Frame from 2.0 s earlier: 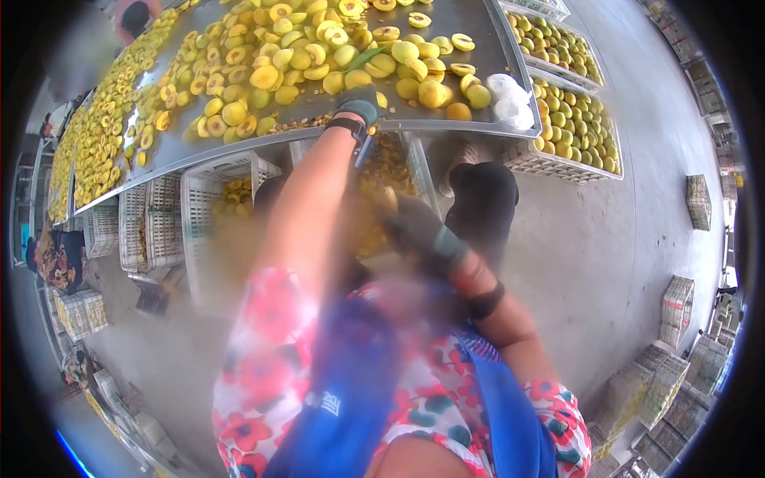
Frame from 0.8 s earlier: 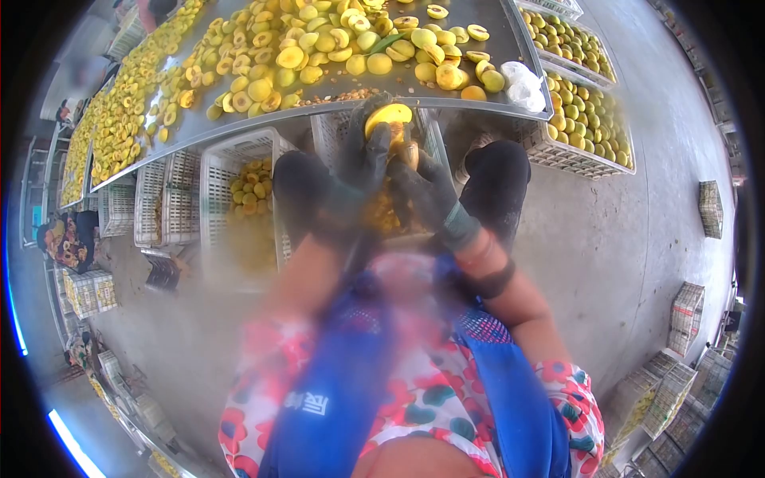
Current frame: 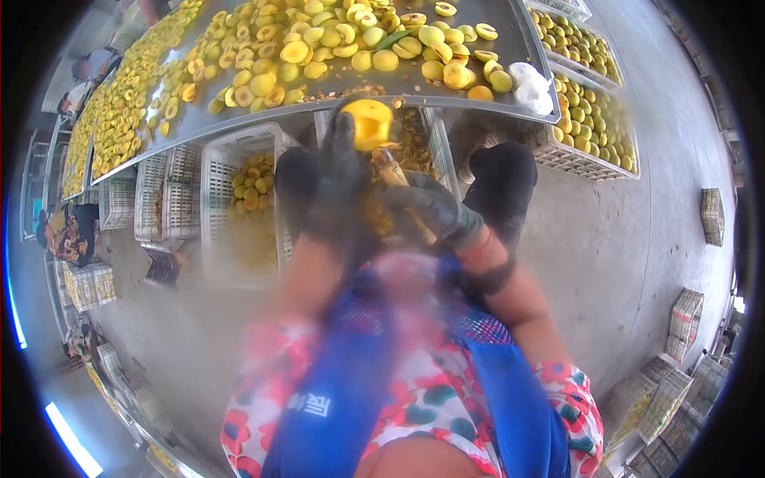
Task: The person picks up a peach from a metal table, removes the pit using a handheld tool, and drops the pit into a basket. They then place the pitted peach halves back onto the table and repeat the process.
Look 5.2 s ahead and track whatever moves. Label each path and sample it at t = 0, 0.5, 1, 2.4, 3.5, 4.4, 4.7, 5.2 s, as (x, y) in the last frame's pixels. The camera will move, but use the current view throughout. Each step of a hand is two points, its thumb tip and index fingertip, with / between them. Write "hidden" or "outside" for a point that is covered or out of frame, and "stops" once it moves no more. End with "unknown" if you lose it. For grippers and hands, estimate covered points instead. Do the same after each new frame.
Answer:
wooden-handled pitting tool: (394, 179) (385, 172) (393, 172) (411, 154) (401, 170) (411, 157) (468, 195) hidden
yellow peach half: (274, 96) (274, 96) (272, 91) (381, 122) (380, 133) (220, 188) hidden hidden
left hand: (364, 128)/(363, 117) (224, 149)/(203, 146) (280, 94)/(267, 96) (381, 116)/(387, 104) (377, 134)/(383, 116) (205, 160)/(188, 152) (127, 177)/(88, 119) unknown
right hand: (394, 192)/(386, 195) (382, 191)/(392, 185) (383, 183)/(391, 178) (398, 167)/(392, 157) (386, 188)/(383, 188) (399, 174)/(399, 165) (544, 199)/(513, 145) (658, 361)/(658, 317)

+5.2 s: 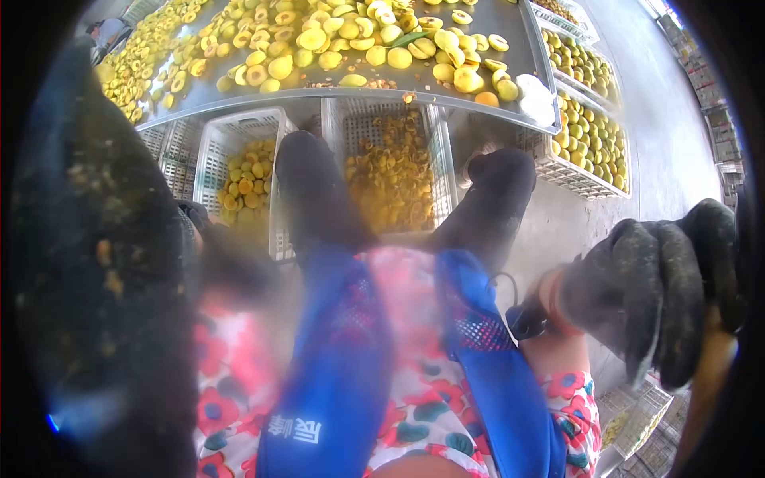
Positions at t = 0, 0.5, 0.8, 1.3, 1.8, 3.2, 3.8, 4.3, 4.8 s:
wooden-handled pitting tool: (712, 364) hidden hidden hidden hidden hidden (634, 89) (457, 67) (477, 88)
yellow peach half: (312, 39) (312, 39) (312, 39) (312, 39) (312, 39) (312, 39) (312, 39) (312, 39) (372, 55)
right hand: (680, 287)/(675, 239) (665, 269)/(653, 232) (705, 314)/(703, 290) (714, 321)/(708, 300) unknown

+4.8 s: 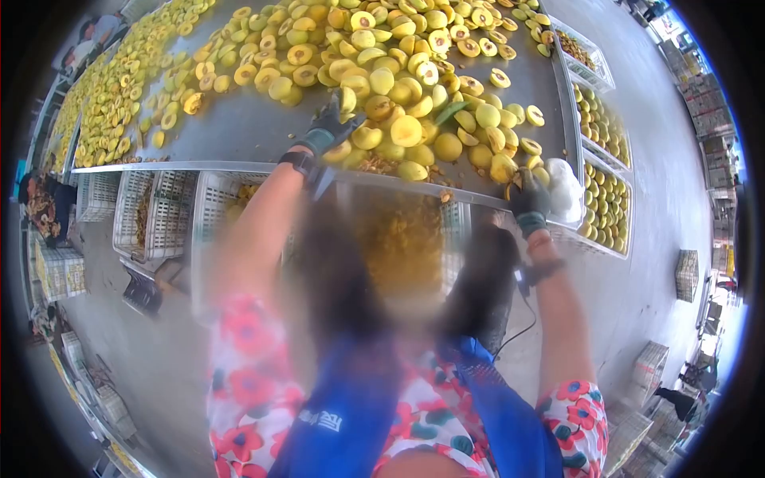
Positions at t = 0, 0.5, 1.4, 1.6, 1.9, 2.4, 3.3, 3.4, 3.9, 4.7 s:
wooden-handled pitting tool: (514, 184) (662, 305) hidden hidden hidden hidden (524, 297) (521, 295) (507, 296) (483, 315)
yellow peach half: (406, 130) (425, 153) (425, 153) (425, 153) (425, 153) (425, 153) (428, 138) (429, 138) (474, 207) (481, 296)
left hand: (363, 118)/(341, 90) (291, 5)/outside (170, 460)/(144, 430) (171, 467)/(146, 440) (183, 404)/(171, 375) (191, 361)/(188, 333) (430, 145)/(409, 128) (432, 146)/(412, 128) (482, 210)/(468, 180) (479, 295)/(476, 267)
right hand: (514, 181)/(519, 173) (687, 276)/(693, 258) (410, 393)/(398, 386) (401, 383)/(389, 376) (410, 377)/(394, 370) (433, 376)/(411, 369) (518, 288)/(516, 280) (513, 291)/(512, 283) (497, 307)/(497, 291) (472, 322)/(470, 312)

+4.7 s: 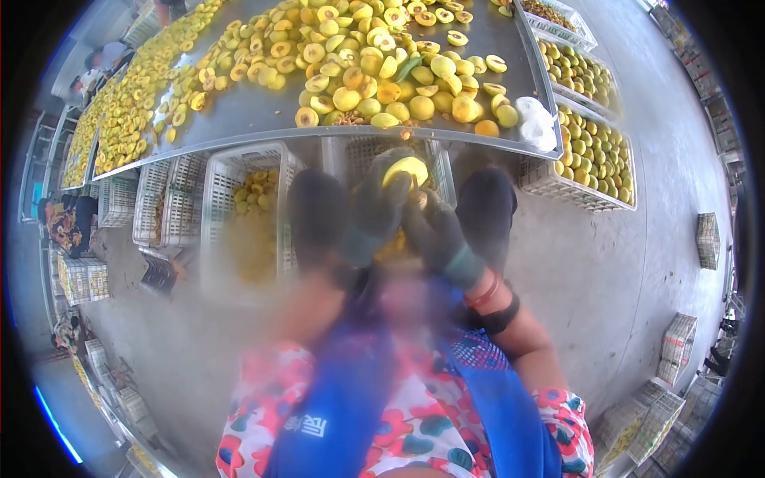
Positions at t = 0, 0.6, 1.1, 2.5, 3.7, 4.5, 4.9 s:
wooden-handled pitting tool: (420, 201) (403, 212) (404, 216) (414, 195) (404, 213) (412, 205) (405, 201)
yellow peach half: (405, 173) (269, 162) hidden hidden hidden hidden hidden
yellow-green peach half: (384, 121) (384, 121) (385, 119) (398, 166) hidden hidden hidden
yellow peach half: (307, 118) (307, 118) (307, 118) (307, 118) (307, 118) (321, 111) (369, 165)
left hand: (404, 174)/(403, 154) (273, 163)/(262, 156) (389, 126)/(381, 101) (390, 173)/(389, 151) (261, 144)/(243, 134) (330, 116)/(316, 98) (367, 174)/(359, 150)
right hand: (407, 207)/(406, 201) (393, 228)/(402, 225) (395, 232)/(403, 219) (400, 203)/(409, 187) (397, 224)/(411, 217) (400, 218)/(410, 202) (391, 217)/(402, 199)

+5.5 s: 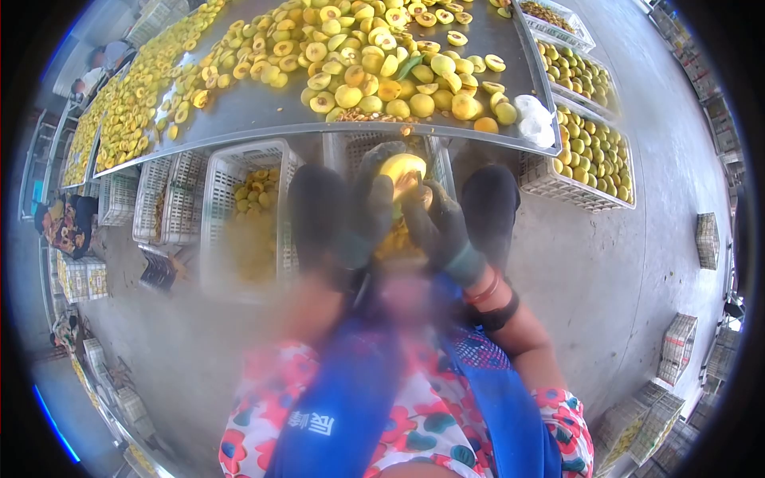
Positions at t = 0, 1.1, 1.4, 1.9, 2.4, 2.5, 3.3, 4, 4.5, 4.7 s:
wooden-handled pitting tool: (423, 197) (414, 197) (410, 199) (410, 208) (403, 205) (403, 207) (399, 221) (391, 234) (384, 214) (380, 210)
yellow peach half: (403, 172) (396, 174) (397, 177) (399, 182) (396, 180) (393, 185) (394, 193) (395, 210) (377, 187) (372, 184)
left hand: (392, 181)/(402, 148) (388, 185)/(396, 158) (390, 185)/(398, 160) (386, 182)/(400, 163) (364, 159)/(400, 163) (355, 161)/(398, 166) (360, 173)/(405, 178) (394, 186)/(409, 198) (348, 149)/(387, 170) (349, 158)/(374, 165)
right hand: (407, 206)/(411, 192) (403, 195)/(392, 194) (402, 210)/(395, 202) (402, 210)/(393, 217) (391, 217)/(385, 214) (389, 226)/(385, 209) (386, 241)/(387, 226) (390, 260)/(385, 248) (379, 235)/(378, 218) (375, 232)/(373, 212)

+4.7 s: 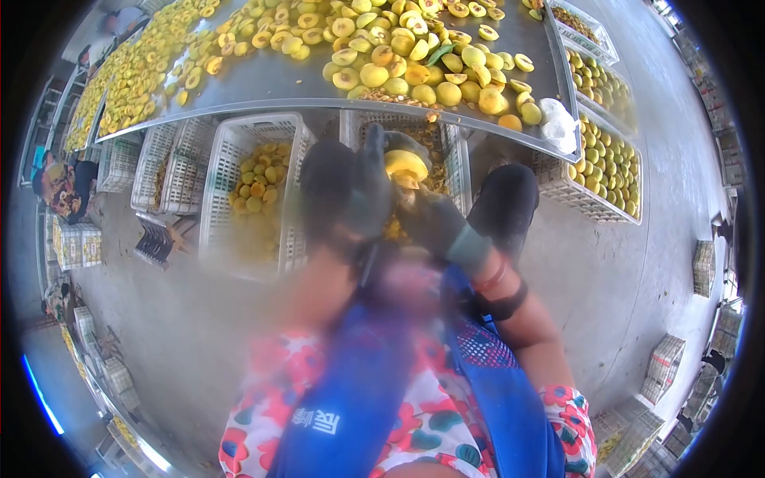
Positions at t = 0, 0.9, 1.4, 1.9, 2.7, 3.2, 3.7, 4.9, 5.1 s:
wooden-handled pitting tool: (406, 195) (425, 167) (447, 176) (466, 150) (449, 181) (446, 180) (444, 199) (433, 182) (431, 182)
yellow peach half: (359, 93) (359, 93) (347, 71) (432, 105) (434, 143) (439, 146) (440, 157) hidden hidden
left hand: (384, 136)/(408, 148) (231, 134)/(219, 129) (394, 79)/(368, 71) (442, 132)/(421, 73) (432, 147)/(424, 126) (433, 150)/(431, 131) (439, 154)/(441, 135) (351, 79)/(333, 76) (354, 74)/(338, 65)
right hand: (399, 218)/(399, 197) (414, 175)/(426, 154) (434, 184)/(443, 166) (454, 153)/(450, 150) (433, 192)/(440, 179) (429, 191)/(434, 179) (434, 200)/(429, 204) (426, 198)/(437, 194) (424, 198)/(435, 192)

